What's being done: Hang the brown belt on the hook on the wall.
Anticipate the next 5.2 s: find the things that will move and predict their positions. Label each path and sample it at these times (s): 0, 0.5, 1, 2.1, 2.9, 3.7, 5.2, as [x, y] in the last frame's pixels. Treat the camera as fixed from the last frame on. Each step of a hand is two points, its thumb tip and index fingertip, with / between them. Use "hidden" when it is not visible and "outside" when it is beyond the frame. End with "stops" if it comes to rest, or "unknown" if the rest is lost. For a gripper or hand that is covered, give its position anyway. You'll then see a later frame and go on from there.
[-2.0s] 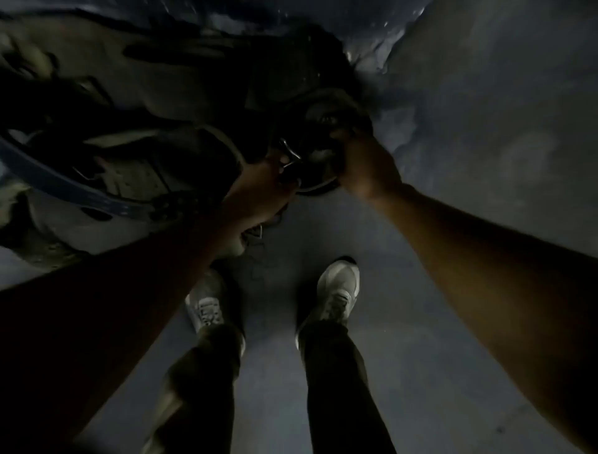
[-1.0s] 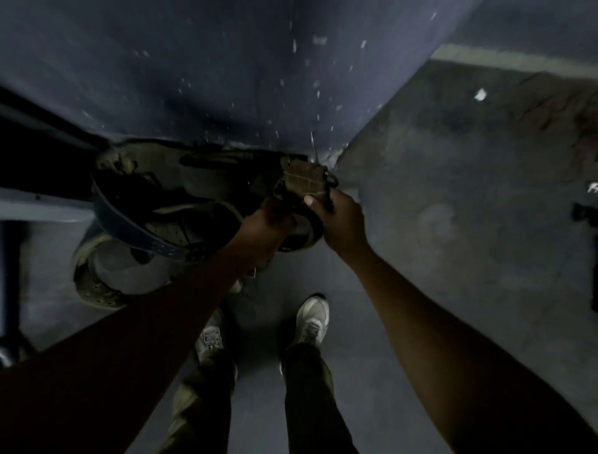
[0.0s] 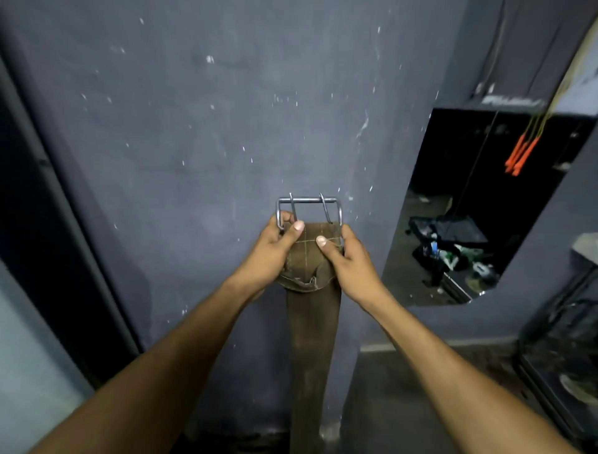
brown leather belt: [311, 356] [309, 289] [300, 273] [323, 271] [319, 264] [322, 279] [312, 271]
left hand: [299, 223]/[300, 229] [309, 188]/[314, 177] [308, 120]/[312, 133] [322, 207]/[325, 206] [317, 271]/[318, 260] [316, 121]/[320, 119] [317, 79]/[287, 46]
right hand: [320, 238]/[321, 235] [328, 133]/[336, 120] [316, 130]/[321, 108] [339, 50]/[340, 54] [344, 52]/[361, 24] [335, 74]/[345, 49] [311, 231]/[311, 224]

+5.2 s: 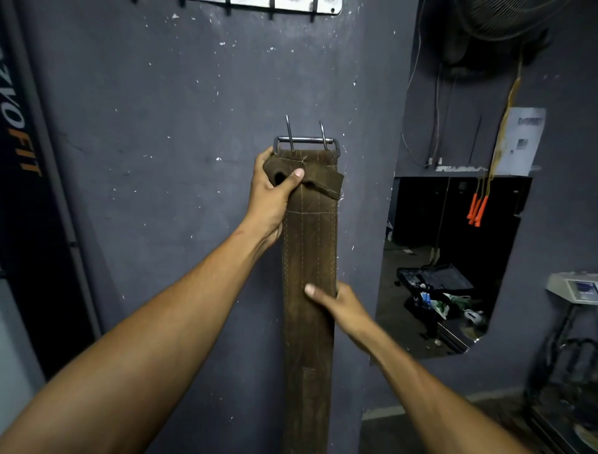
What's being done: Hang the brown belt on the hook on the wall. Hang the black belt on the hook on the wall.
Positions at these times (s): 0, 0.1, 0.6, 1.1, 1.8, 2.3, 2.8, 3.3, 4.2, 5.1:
brown leather belt: [309, 323] [310, 325] [306, 281] [316, 216] [308, 184] [302, 204] [307, 222] [313, 234] [313, 386] [313, 386]
left hand: [303, 175]/[280, 154] [302, 179]/[279, 156] [291, 137]/[265, 106] [308, 62]/[290, 18] [316, 46]/[296, 11] [307, 84]/[309, 88] [302, 150]/[309, 153] [312, 259]/[314, 250] [287, 438]/[277, 429] outside
right hand: [306, 288]/[305, 282] [314, 228]/[311, 221] [318, 113]/[317, 137] [332, 32]/[330, 42] [336, 25]/[336, 45] [328, 68]/[319, 83] [325, 132]/[315, 142] [324, 230]/[320, 226] [328, 421]/[331, 421] outside

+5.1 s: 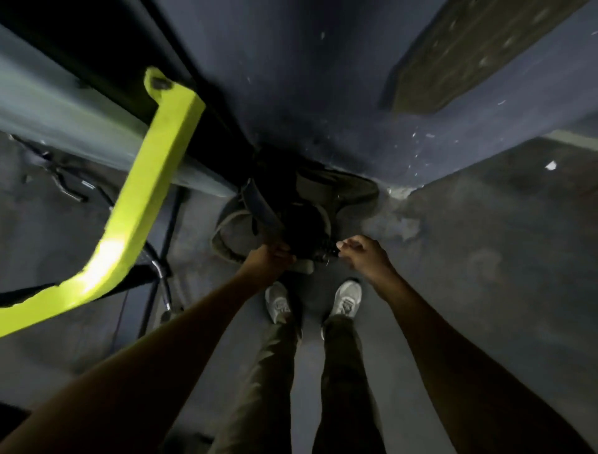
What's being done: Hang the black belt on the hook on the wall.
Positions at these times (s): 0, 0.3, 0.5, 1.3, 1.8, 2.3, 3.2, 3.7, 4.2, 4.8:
black USI belt: [262, 208] [262, 208] [262, 201] [289, 209] [311, 215] [343, 218] [346, 222] [360, 308] hidden hidden
left hand: [291, 261]/[287, 254] [310, 237]/[306, 232] [282, 217]/[263, 212] [300, 245]/[298, 243] [284, 210]/[295, 209] [336, 216]/[332, 214] [330, 163]/[341, 167] [375, 173]/[401, 162] unknown
right hand: [337, 245]/[340, 251] [329, 247]/[328, 248] [315, 241]/[318, 240] [286, 191]/[290, 193] [318, 214]/[319, 207] [362, 194]/[351, 205] [360, 214]/[364, 229] outside unknown

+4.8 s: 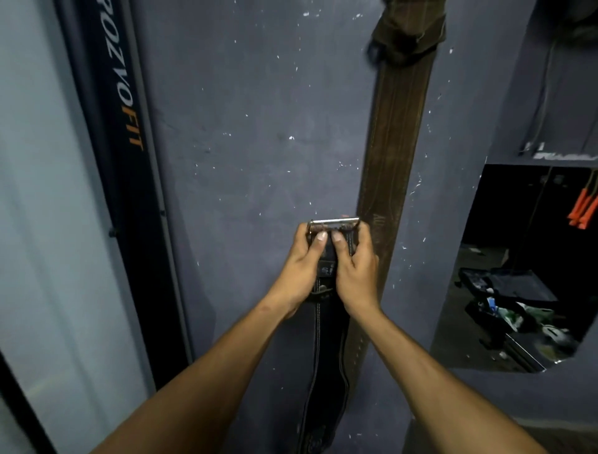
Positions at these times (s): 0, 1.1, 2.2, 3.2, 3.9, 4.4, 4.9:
black USI belt: [325, 374] [353, 357] [364, 315] [353, 335] [337, 327] [329, 322] [330, 329]
left hand: [324, 233]/[329, 228] [360, 246]/[366, 240] [361, 206]/[362, 194] [354, 185]/[360, 184] [330, 170]/[332, 174] [333, 155]/[320, 160] [340, 176]/[332, 177]
right hand: [337, 231]/[338, 226] [372, 164]/[371, 195] [388, 121]/[387, 147] [364, 160]/[356, 178] [338, 317]/[332, 314] [327, 330]/[323, 317] [348, 208]/[342, 205]

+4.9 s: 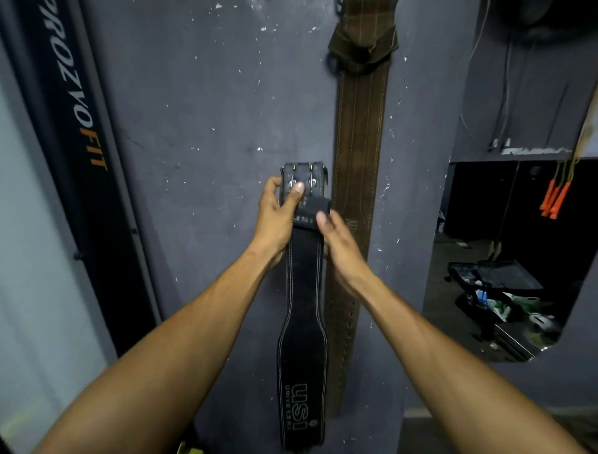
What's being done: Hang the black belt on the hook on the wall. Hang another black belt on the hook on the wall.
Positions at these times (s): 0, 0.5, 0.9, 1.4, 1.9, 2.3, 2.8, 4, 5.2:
black USI belt: [303, 337] [310, 323] [319, 263] [313, 178] [308, 169] [318, 177] [313, 201] [321, 226] [309, 318]
left hand: [303, 185]/[296, 187] [303, 190]/[304, 183] [295, 107]/[317, 112] outside/[303, 8] [300, 2]/[309, 19] [312, 59]/[322, 72] [314, 103]/[326, 115] [312, 305]/[315, 294] outside
right hand: [314, 216]/[311, 213] [326, 143]/[312, 167] [330, 73]/[321, 106] outside outside [314, 34]/[328, 38] [320, 83]/[321, 98] [315, 277]/[318, 265] outside

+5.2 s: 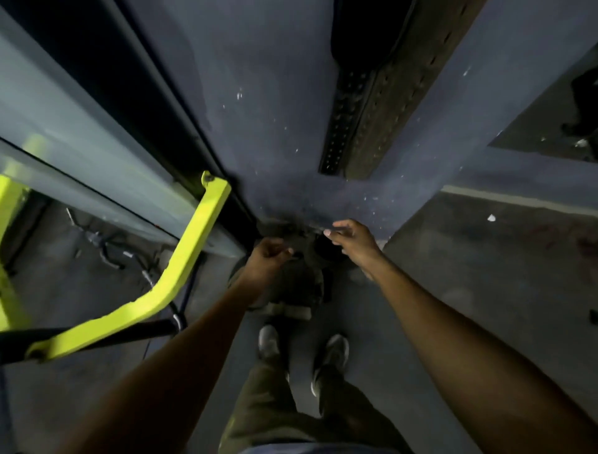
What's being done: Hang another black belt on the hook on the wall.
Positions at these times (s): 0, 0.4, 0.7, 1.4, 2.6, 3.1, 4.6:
worn black belt with tan lining: hidden [251, 257] [251, 257] [256, 258] [273, 239] [287, 192] [259, 7]
left hand: [286, 257]/[283, 249] [284, 273]/[279, 269] [294, 285]/[292, 281] [315, 298]/[316, 294] [238, 195]/[248, 200] [210, 14]/[232, 7] unknown
right hand: [324, 232]/[331, 227] [315, 258]/[321, 258] [317, 278]/[322, 278] [322, 299]/[321, 299] [260, 205]/[265, 215] [252, 33]/[276, 88] unknown

